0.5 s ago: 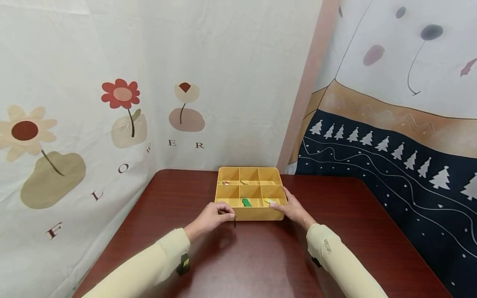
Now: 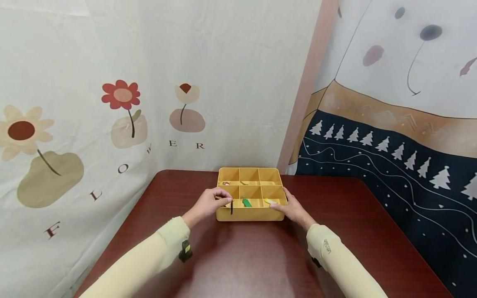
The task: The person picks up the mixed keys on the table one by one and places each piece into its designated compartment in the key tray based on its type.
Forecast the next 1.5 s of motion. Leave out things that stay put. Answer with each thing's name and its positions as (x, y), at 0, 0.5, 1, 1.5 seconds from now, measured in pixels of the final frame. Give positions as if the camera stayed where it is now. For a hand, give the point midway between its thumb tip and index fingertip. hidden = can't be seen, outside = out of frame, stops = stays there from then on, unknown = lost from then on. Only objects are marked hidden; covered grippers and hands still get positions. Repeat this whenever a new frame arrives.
black hex key: (232, 206) (228, 194) (230, 191) (232, 203)
left hand: (225, 201) (222, 188) (223, 185) (224, 185)

